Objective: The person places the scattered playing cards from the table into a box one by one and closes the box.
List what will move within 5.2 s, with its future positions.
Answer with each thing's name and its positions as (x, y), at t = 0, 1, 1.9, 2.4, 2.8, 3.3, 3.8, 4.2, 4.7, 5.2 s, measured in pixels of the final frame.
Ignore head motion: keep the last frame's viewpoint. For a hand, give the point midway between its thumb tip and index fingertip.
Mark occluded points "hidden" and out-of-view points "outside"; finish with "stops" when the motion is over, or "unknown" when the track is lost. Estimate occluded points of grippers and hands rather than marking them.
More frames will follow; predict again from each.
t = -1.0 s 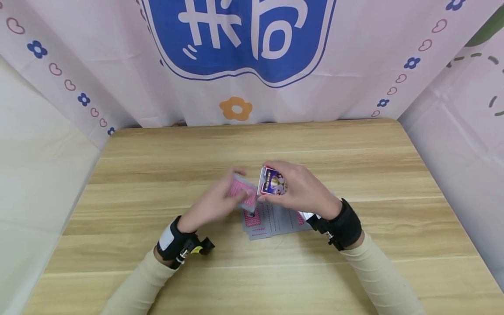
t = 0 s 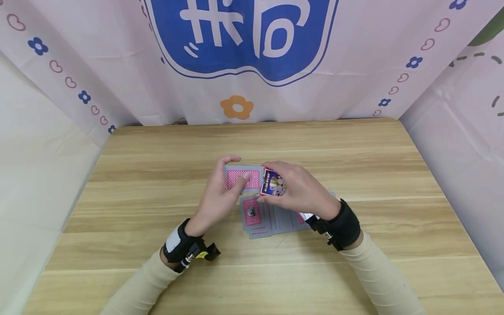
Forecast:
pink-backed playing card: (251, 212) (251, 212) (251, 212) (248, 213) (248, 206) (238, 168) (243, 172) (246, 173) (258, 185) hidden
left hand: (238, 166) (251, 186) (246, 209) (243, 213) (248, 208) (231, 165) (236, 168) (238, 169) (252, 181) (251, 186)

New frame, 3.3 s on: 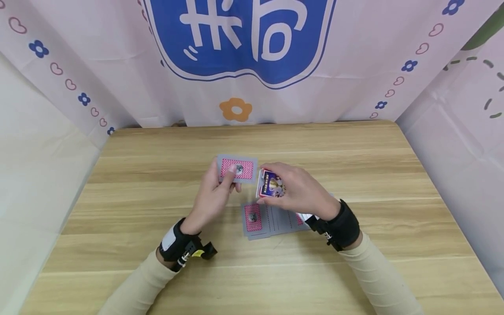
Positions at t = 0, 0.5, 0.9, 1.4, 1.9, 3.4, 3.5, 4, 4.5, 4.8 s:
pink-backed playing card: (237, 169) (242, 173) (244, 174) (256, 186) hidden hidden hidden hidden hidden hidden
pink-backed playing card: (253, 218) (253, 218) (253, 218) (253, 218) (253, 218) (243, 201) (236, 180) (244, 173) (242, 170) (248, 174)
left hand: (230, 167) (235, 169) (237, 170) (251, 182) (250, 187) (244, 196) (237, 177) (240, 165) (239, 162) (244, 169)

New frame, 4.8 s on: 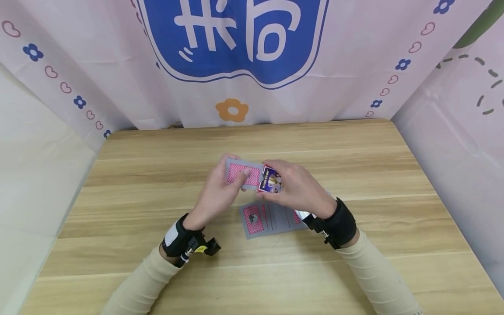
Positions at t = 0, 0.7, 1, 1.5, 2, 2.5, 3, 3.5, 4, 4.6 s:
pink-backed playing card: (245, 174) (261, 178) hidden hidden hidden hidden hidden hidden hidden hidden
pink-backed playing card: (253, 219) (253, 219) (253, 219) (253, 219) (253, 219) (249, 216) (249, 218) (250, 217) (237, 166) (252, 179)
left hand: (241, 169) (239, 173) (250, 182) (245, 200) (244, 216) (245, 210) (244, 203) (245, 212) (231, 161) (247, 176)

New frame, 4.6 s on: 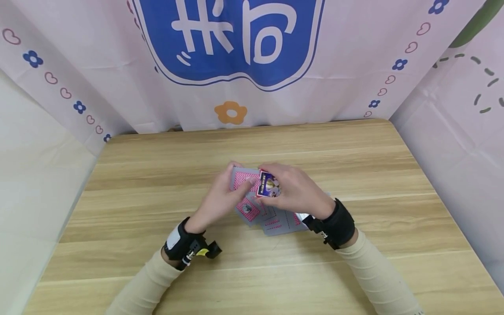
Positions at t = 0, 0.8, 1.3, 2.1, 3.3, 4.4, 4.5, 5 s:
pink-backed playing card: (248, 209) (248, 209) (247, 207) (245, 207) (251, 183) hidden hidden hidden
left hand: (246, 178) (250, 185) (243, 201) (239, 208) (244, 176) (248, 182) (247, 182) (248, 207)

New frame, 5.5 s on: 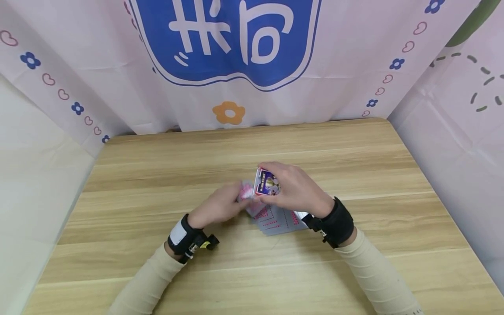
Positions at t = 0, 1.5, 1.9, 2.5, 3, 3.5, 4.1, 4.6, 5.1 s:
pink-backed playing card: (251, 198) (255, 179) (257, 177) hidden hidden hidden hidden hidden hidden
pink-backed playing card: hidden (258, 206) (258, 206) (258, 206) (254, 209) (244, 178) (243, 171) (258, 179) hidden
left hand: (244, 197) (245, 180) (246, 183) (253, 202) (246, 211) (237, 175) (238, 168) (240, 178) (247, 183)

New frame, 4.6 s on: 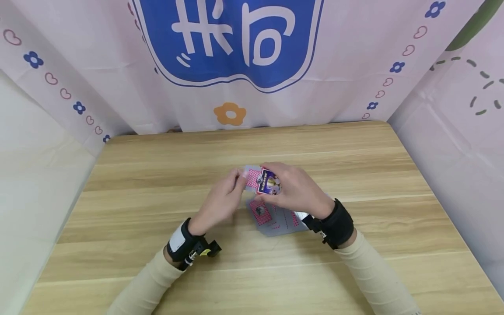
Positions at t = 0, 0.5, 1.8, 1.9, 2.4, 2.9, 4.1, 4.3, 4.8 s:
pink-backed playing card: (261, 211) (261, 211) (253, 196) (246, 186) (239, 169) (248, 176) hidden hidden hidden
left hand: (241, 179) (248, 184) (247, 196) (241, 186) (234, 165) (243, 173) (251, 197) (253, 210) (249, 216)

